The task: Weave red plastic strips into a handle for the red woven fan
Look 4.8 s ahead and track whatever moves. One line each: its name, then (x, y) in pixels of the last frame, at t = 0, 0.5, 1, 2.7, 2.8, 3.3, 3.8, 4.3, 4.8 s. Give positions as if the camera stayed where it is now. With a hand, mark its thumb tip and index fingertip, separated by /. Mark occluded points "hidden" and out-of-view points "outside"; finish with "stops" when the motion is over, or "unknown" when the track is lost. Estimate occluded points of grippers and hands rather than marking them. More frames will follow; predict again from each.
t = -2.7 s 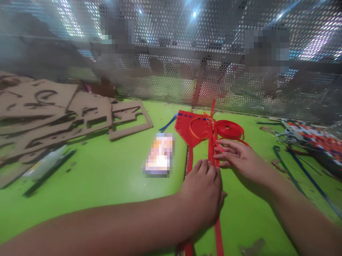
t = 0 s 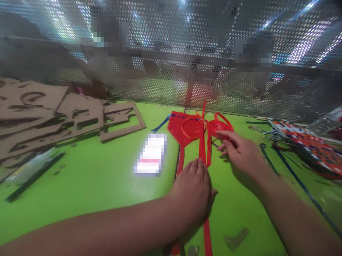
long red plastic strip: (223, 121) (233, 123) (212, 140) (214, 132) (215, 132) (210, 139) (210, 131) (208, 129) (205, 130)
slim metal craft knife: (215, 144) (215, 144) hidden hidden (255, 126) (235, 142) (248, 138) hidden hidden
left hand: (218, 192)/(209, 167) (219, 193)/(209, 168) (212, 170)/(206, 163) (207, 158)/(209, 155) (207, 159)/(210, 154) (195, 136)/(195, 130) (186, 128)/(182, 108) (172, 116)/(176, 105) (164, 127)/(168, 121)
right hand: (223, 140)/(215, 133) (234, 134)/(235, 118) (217, 149)/(210, 137) unknown

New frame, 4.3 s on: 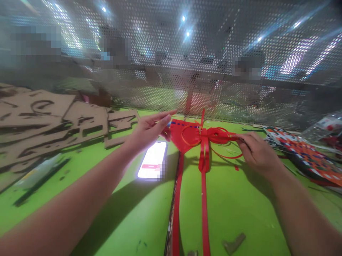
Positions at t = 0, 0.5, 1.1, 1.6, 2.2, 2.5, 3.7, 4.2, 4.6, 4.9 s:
long red plastic strip: (206, 137) (203, 138) (201, 137) (200, 140) (196, 139) (193, 138) (193, 140) (193, 140) (190, 153) (179, 146)
left hand: (174, 125)/(177, 115) (166, 135)/(170, 129) (160, 132)/(154, 141) (162, 140)/(164, 138) (156, 132)/(155, 140) (151, 128)/(151, 135) (149, 117)/(144, 118) unknown
right hand: (239, 143)/(231, 137) (239, 144)/(233, 138) (241, 143)/(235, 139) (243, 143)/(236, 139) (245, 142)/(239, 138) (244, 142)/(238, 139) (249, 140)/(245, 139) (252, 139)/(247, 140) (256, 139)/(250, 136) (246, 138)/(247, 127)

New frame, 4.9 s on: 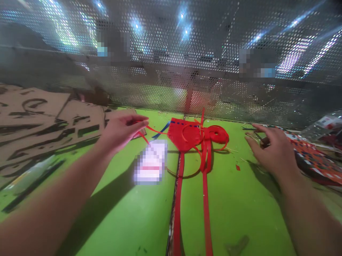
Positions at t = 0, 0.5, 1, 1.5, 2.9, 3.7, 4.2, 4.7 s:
long red plastic strip: (179, 146) (174, 151) (174, 157) (181, 143) (183, 142) (182, 137) stops
slim metal craft knife: hidden (194, 167) (203, 169) (217, 159) (236, 153) (242, 144) stops
left hand: (149, 123)/(148, 122) (171, 134)/(168, 126) (154, 121)/(151, 111) (163, 125)/(166, 119) (145, 120)/(151, 120) (126, 117)/(131, 119) unknown
right hand: (248, 137)/(249, 126) (178, 170)/(173, 152) (187, 170)/(180, 161) (197, 162)/(197, 172) (222, 161)/(219, 171) (227, 153)/(220, 153) (220, 149)/(220, 153) (223, 148)/(223, 152)

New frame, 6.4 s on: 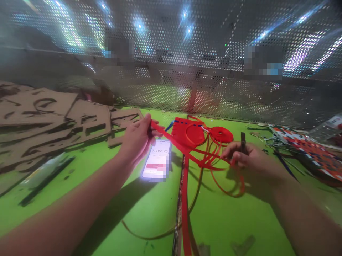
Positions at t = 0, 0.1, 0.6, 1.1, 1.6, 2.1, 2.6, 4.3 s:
long red plastic strip: (187, 151) (188, 151) (189, 149) (192, 145) stops
slim metal craft knife: (243, 144) (240, 155) (223, 162) (226, 154) (220, 162) (220, 162) (224, 156) (243, 157)
left hand: (152, 116)/(158, 125) (153, 116)/(160, 126) (160, 115)/(166, 130) (183, 134)/(181, 134) (185, 137)/(189, 143) (184, 136)/(187, 146) (177, 130)/(179, 136) unknown
right hand: (229, 157)/(225, 162) (221, 169)/(216, 163) (206, 169)/(203, 146) (204, 163)/(204, 153) (200, 166)/(200, 155) (200, 168)/(200, 156) (206, 160)/(205, 167) (230, 172)/(228, 171)

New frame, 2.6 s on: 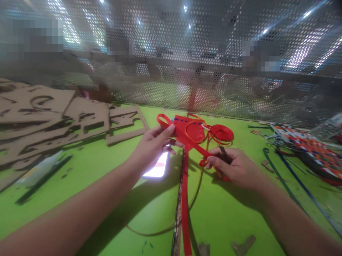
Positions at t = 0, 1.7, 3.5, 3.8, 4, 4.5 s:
long red plastic strip: (192, 144) (193, 143) (192, 138) (192, 138) (193, 137) (192, 133)
slim metal craft knife: (224, 154) (244, 156) (241, 150) (242, 149) (243, 148) (250, 142)
right hand: (206, 159)/(205, 166) (231, 171)/(229, 169) (228, 157)/(228, 158) (228, 157)/(230, 159) (229, 154)/(231, 158) (233, 146)/(235, 151)

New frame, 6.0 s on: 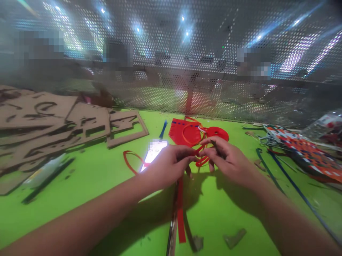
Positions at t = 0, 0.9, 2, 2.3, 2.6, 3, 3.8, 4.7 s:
long red plastic strip: (198, 151) (203, 159) (204, 137) (205, 137) (204, 137) (204, 137) (206, 138) (204, 144)
slim metal craft knife: hidden (235, 152) (270, 143) (271, 143) (271, 142) (268, 142) (267, 142) (251, 136)
left hand: (196, 159)/(200, 158) (199, 166)/(200, 175) (166, 140)/(164, 146) (164, 139)/(168, 139) (163, 137)/(165, 140) (162, 136)/(166, 134) (161, 142)/(167, 140) (167, 143)/(171, 143)
right hand: (204, 152)/(201, 149) (207, 158)/(213, 152) (246, 138)/(257, 135) (247, 137)/(257, 135) (245, 138)/(257, 136) (241, 138)/(255, 137) (242, 139)/(253, 138) (235, 137)/(237, 134)

